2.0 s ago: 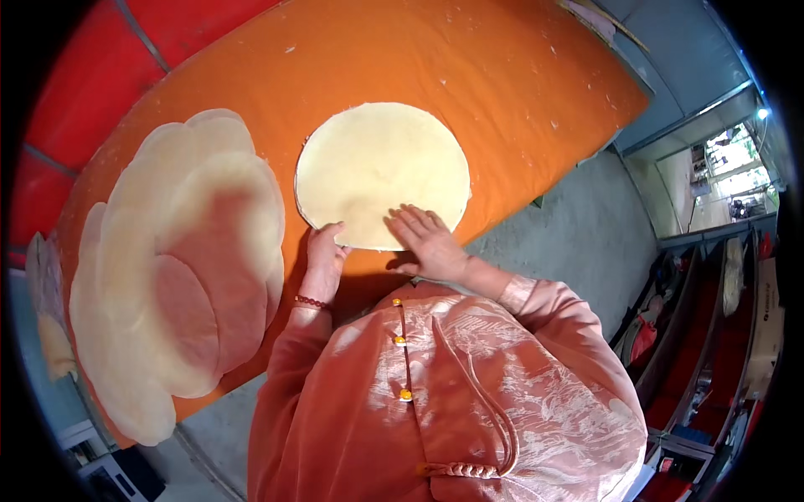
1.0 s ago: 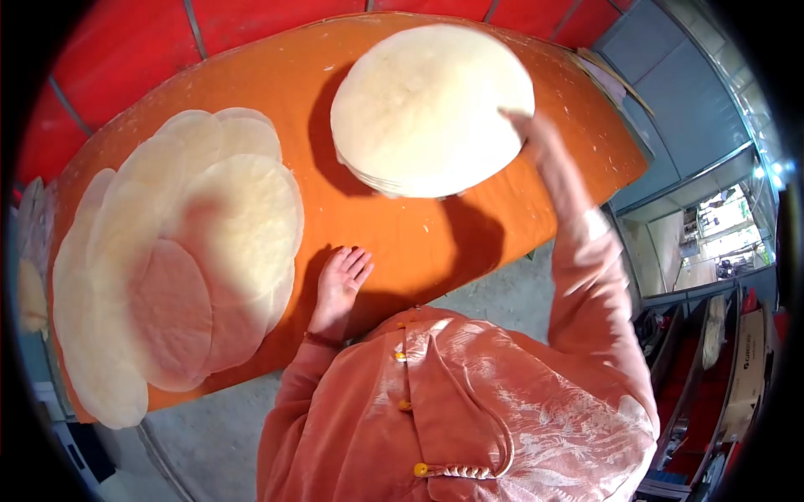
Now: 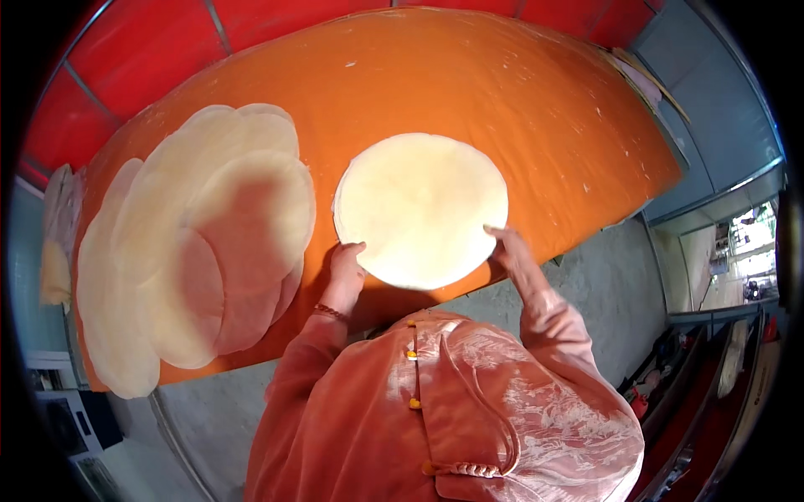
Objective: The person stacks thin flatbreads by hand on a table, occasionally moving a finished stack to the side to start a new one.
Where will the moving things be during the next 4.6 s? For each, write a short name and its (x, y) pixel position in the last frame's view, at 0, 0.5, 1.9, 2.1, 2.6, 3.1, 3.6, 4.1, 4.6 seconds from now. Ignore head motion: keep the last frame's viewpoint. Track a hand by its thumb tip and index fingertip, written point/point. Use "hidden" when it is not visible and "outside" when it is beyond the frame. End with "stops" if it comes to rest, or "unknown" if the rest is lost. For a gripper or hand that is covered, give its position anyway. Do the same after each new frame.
right hand: (486, 224)/(482, 213) (487, 199)/(492, 203) (488, 204)/(495, 208) (489, 200)/(488, 204) (489, 190)/(479, 196) (481, 212)/(474, 212) (477, 207)/(466, 207) (470, 209)/(461, 213) (476, 216)/(475, 217)

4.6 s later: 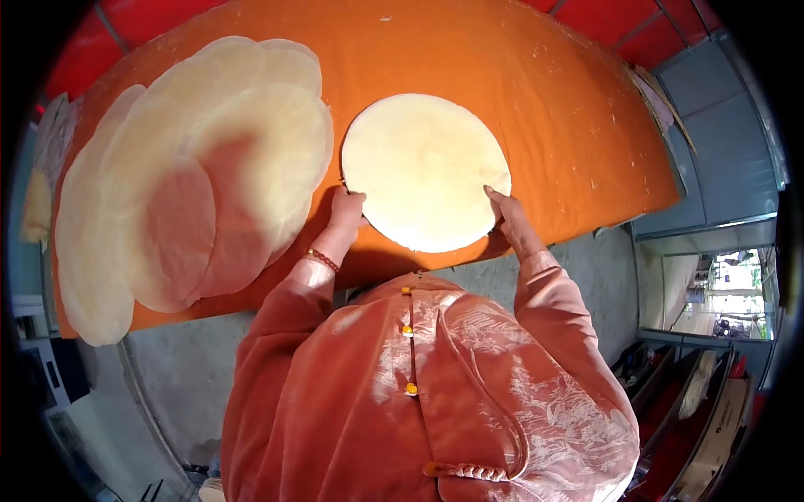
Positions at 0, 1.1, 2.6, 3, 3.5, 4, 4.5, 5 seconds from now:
left hand: (364, 189)/(359, 184) (364, 185)/(362, 183) (363, 181)/(360, 173) (355, 171)/(353, 170) (361, 189)/(354, 177) (361, 191)/(356, 176) (364, 194)/(354, 174) (365, 200)/(351, 183)
right hand: (487, 187)/(483, 189) (485, 204)/(481, 204) (499, 195)/(499, 191) (494, 193)/(489, 192) (497, 186)/(499, 194) (506, 180)/(506, 188) (455, 123)/(467, 115) (458, 135)/(473, 118)

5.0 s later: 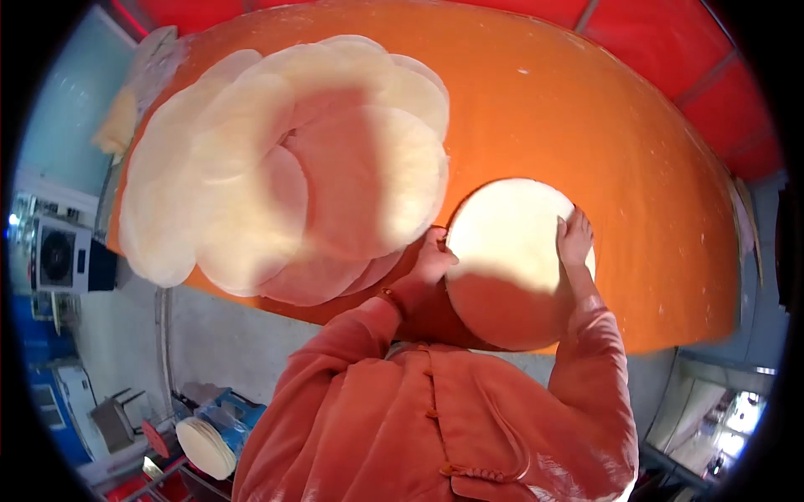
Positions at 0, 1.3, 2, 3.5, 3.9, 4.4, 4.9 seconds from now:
loose stack of thin flatbreads: hidden hidden hidden (262, 226) (251, 216) (232, 173) (356, 167)
left hand: (455, 258)/(447, 236) (450, 257)/(445, 242) (390, 286)/(399, 279) (214, 261)/(205, 259) (204, 257)/(183, 245) (216, 267)/(216, 262) (325, 245)/(331, 245)
right hand: (561, 220)/(580, 207) (552, 206)/(570, 189) (476, 314)/(486, 296) (253, 288)/(248, 262) (236, 281)/(234, 263) (253, 102)/(257, 97) (381, 231)/(369, 213)

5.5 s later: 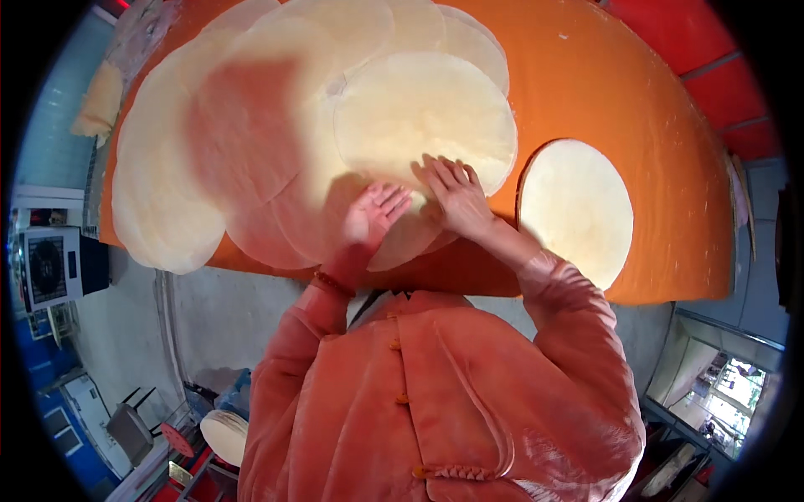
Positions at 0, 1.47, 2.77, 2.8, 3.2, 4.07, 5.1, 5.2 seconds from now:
loose stack of thin flatbreads: (425, 123) (356, 171) (333, 39) (315, 8) (258, 70) (265, 73) (310, 33) (309, 6)
left hand: (374, 190)/(382, 189) (299, 220)/(319, 219) (222, 193)/(245, 183) (216, 184)/(237, 175) (221, 143)/(233, 145) (225, 126)/(241, 124) (256, 93)/(267, 97) (259, 87)/(270, 90)
right hand: (432, 203)/(427, 171) (425, 238)/(403, 215) outside outside (287, 103)/(273, 95) (297, 127)/(286, 99) (355, 25)/(357, 25) outside

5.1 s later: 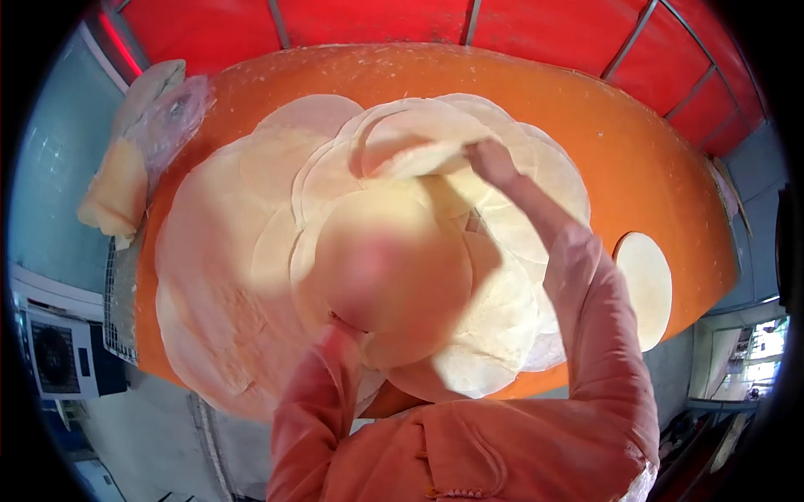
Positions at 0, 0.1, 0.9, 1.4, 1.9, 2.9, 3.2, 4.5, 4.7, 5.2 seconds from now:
loose stack of thin flatbreads: (415, 157) (414, 126) (415, 151) (421, 154) (418, 81) (470, 148) (471, 144) (532, 196) (535, 197) (490, 228)
left hand: (371, 228)/(383, 232) (369, 219)/(379, 222) (370, 214)/(380, 215) (375, 198)/(385, 205) (381, 201)/(396, 207) (422, 192)/(425, 197) (422, 190)/(428, 198) (468, 214)/(468, 218) (478, 212)/(480, 221) (479, 257)/(483, 255)
right hand: (468, 155)/(466, 153) (465, 107)/(464, 102) (437, 211)/(428, 190) (434, 217)/(428, 193) (472, 76)/(466, 71) (458, 203)/(458, 185) (465, 204)/(466, 180) (529, 247)/(531, 235) (527, 258)/(534, 235) (572, 185)/(571, 186)

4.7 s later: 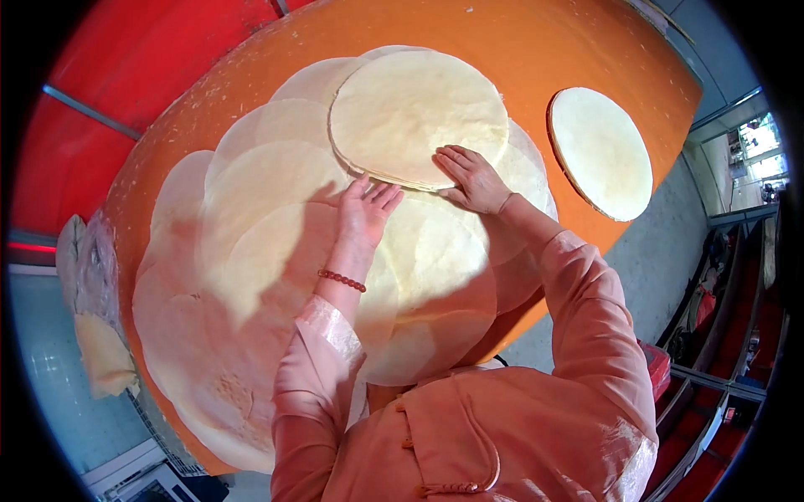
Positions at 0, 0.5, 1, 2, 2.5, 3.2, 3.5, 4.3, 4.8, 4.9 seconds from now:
loose stack of thin flatbreads: (418, 119) (384, 183) (348, 255) (310, 303) (304, 311) (400, 301) (398, 298) (424, 352) (424, 77) (457, 96)
left hand: (363, 174)/(377, 177) (379, 228)/(388, 219) (378, 397)/(382, 387) (327, 386)/(329, 378) (309, 384)/(313, 371) (390, 377)/(392, 371) (390, 375)/(397, 363) (379, 384)/(389, 364) (392, 347)/(408, 333) (418, 316)/(431, 305)
right hand: (448, 186)/(441, 158) (450, 82)/(450, 83) (418, 292)/(403, 289) (372, 335)/(350, 332) (366, 330)/(335, 319) (458, 334)/(440, 332) (443, 347)/(430, 334) (477, 388)/(470, 386) (571, 45)/(553, 19) (554, 126)/(527, 119)

